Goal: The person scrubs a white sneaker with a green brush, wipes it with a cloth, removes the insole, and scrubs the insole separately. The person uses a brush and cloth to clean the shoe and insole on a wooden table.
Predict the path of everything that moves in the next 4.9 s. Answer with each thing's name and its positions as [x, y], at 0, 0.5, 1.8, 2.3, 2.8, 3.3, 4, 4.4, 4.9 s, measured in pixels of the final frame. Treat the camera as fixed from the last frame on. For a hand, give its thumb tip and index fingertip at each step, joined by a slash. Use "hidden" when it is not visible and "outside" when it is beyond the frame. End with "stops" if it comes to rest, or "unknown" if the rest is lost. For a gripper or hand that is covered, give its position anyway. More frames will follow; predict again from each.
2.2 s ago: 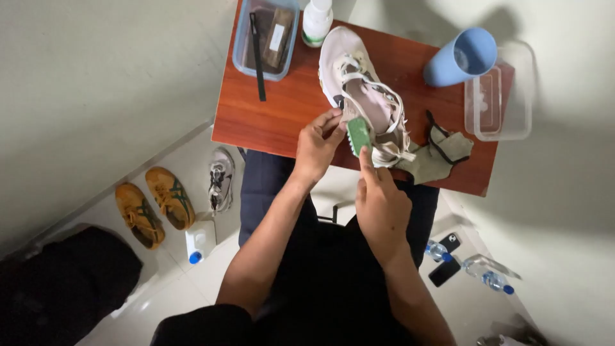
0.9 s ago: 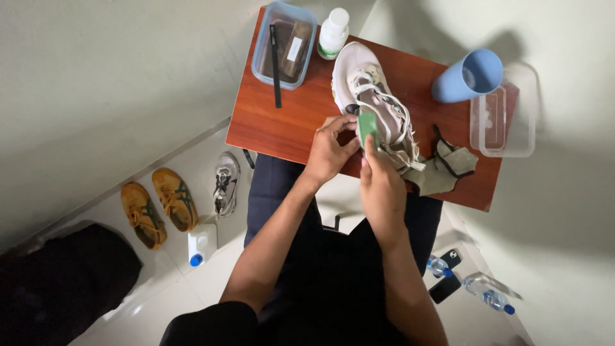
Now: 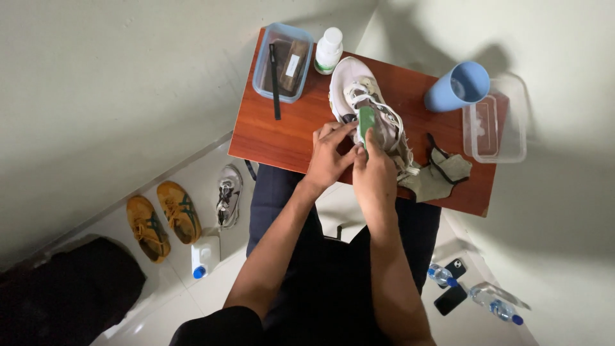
green scrub brush: [368, 132] [370, 139] [372, 144] [368, 135] [374, 141] [367, 135] [377, 147] [373, 154] [376, 146]
right hand: [364, 150]/[370, 129] [366, 160]/[372, 138] [367, 164]/[373, 142] [362, 153]/[370, 132] [367, 158]/[377, 140] [362, 154]/[369, 134] [372, 164]/[377, 142] [371, 175]/[376, 151] [370, 168]/[378, 142]

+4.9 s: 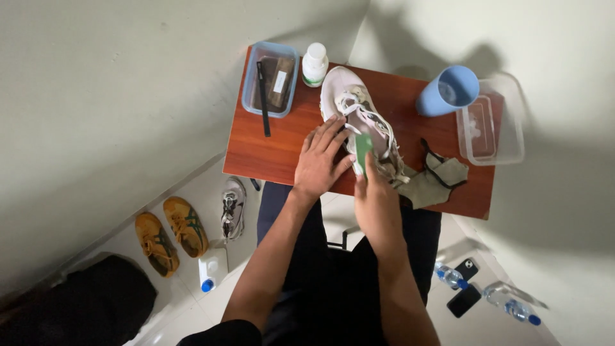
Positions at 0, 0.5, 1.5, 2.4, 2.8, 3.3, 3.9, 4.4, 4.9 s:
green scrub brush: [366, 156] [361, 148] [359, 154] [364, 163] [364, 173] [364, 165] stops
right hand: [361, 178]/[368, 151] [360, 166]/[363, 145] [355, 177]/[360, 152] [357, 184]/[365, 156] [362, 195]/[368, 167] [360, 189]/[368, 163] [362, 186]/[365, 162] [362, 186]/[364, 163] [361, 195]/[365, 165]

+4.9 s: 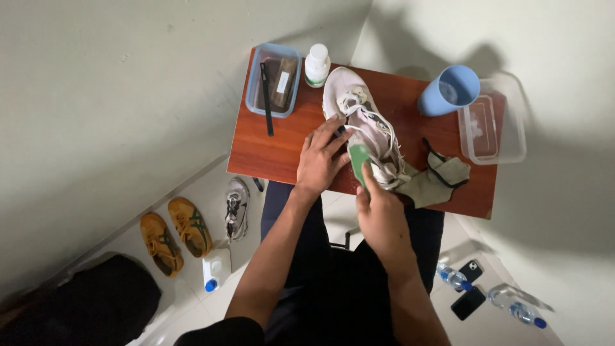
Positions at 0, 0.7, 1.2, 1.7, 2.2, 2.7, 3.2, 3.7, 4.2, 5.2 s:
green scrub brush: [362, 167] [361, 151] [361, 143] [358, 144] [356, 147] [366, 139] [366, 147] [363, 143] [382, 183] [394, 126]
left hand: [353, 155]/[353, 131] [351, 154]/[351, 130] [349, 156]/[350, 134] [350, 156]/[350, 135] [351, 156]/[348, 135] [352, 156]/[350, 132] [351, 156]/[351, 133] [354, 155]/[352, 132] [355, 149]/[355, 132] [380, 123]/[392, 116]
right hand: [362, 193]/[365, 165] [358, 171]/[363, 143] [357, 163]/[363, 140] [356, 163]/[362, 140] [354, 166]/[360, 143] [362, 157]/[369, 136] [364, 169]/[369, 144] [362, 166]/[367, 141] [380, 205]/[390, 178] [400, 139]/[413, 154]

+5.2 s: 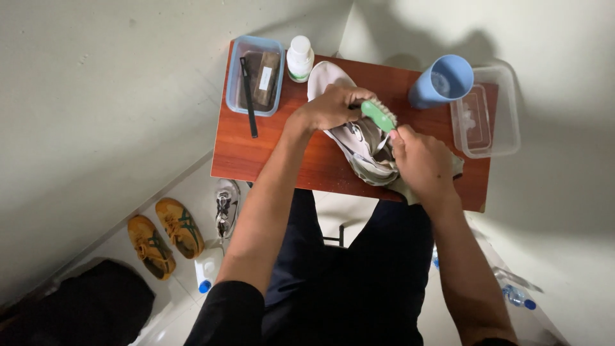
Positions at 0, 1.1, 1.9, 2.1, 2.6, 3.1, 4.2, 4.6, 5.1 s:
green scrub brush: [384, 120] [393, 128] [394, 127] [393, 126] [475, 85] [450, 82] [400, 134] [385, 122] [385, 120]
left hand: [370, 117]/[381, 109] [369, 117]/[376, 109] [372, 119]/[375, 116] [371, 117]/[379, 110] [416, 102]/[430, 93] [420, 98]/[436, 84] [374, 117]/[378, 117] stops
right hand: [391, 134]/[404, 149] [400, 140]/[414, 158] [401, 136]/[415, 155] [397, 138]/[408, 138] [483, 101]/[478, 89] [456, 81]/[470, 100] [421, 145]/[422, 145] [399, 137]/[409, 144] [398, 132]/[416, 144]

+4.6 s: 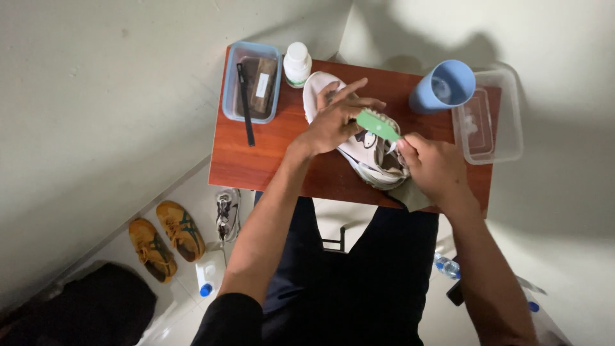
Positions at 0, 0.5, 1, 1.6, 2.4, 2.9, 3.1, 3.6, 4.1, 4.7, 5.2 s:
green scrub brush: [383, 130] [383, 127] [387, 128] [400, 134] [391, 133] [392, 133] [387, 129] [383, 127] [389, 130] [379, 125] [380, 124]
right hand: [397, 145]/[408, 151] [397, 141]/[415, 152] [401, 136]/[424, 154] [413, 143]/[436, 164] [401, 143]/[425, 163] [403, 145]/[427, 162] [396, 131]/[423, 158] [394, 135]/[416, 157] [398, 140]/[423, 162] [387, 135]/[407, 158] [387, 130]/[415, 156]

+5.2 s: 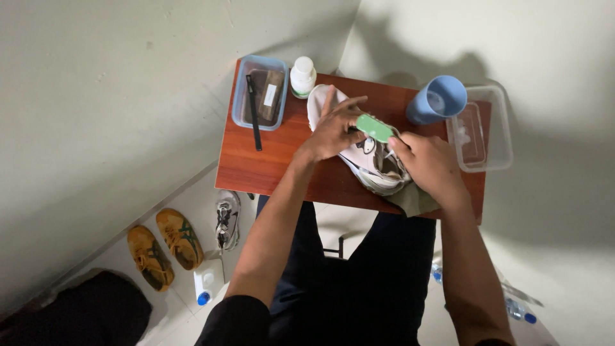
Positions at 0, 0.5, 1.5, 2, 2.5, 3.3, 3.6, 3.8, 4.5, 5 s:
white sneaker: [358, 141] [358, 140] [357, 141] [357, 142] [360, 143] [361, 140] [362, 141] [366, 148] [363, 166] [364, 169]
green scrub brush: [381, 132] [390, 139] [402, 149] [413, 150] [472, 125] [452, 108] stops
grey-green cloth with black trim: [414, 199] [414, 199] [414, 199] [414, 199] [414, 199] [414, 199] [414, 199] [425, 190] [434, 203] [469, 229]
left hand: [369, 137]/[370, 129] [372, 137]/[373, 128] [372, 138]/[374, 131] [371, 137]/[374, 128] [367, 137]/[363, 125] [358, 150]/[374, 137] [353, 154]/[361, 147] [361, 163]/[372, 153] [399, 200]/[398, 179] [421, 213]/[421, 183]
right hand: [388, 137]/[414, 161] [396, 144]/[424, 171] [411, 153]/[436, 177] [421, 159]/[446, 179] [481, 148]/[475, 145] [474, 117]/[466, 114] [462, 167]/[469, 154] [431, 198]/[437, 172] [445, 206]/[455, 193] [503, 213]/[508, 212]

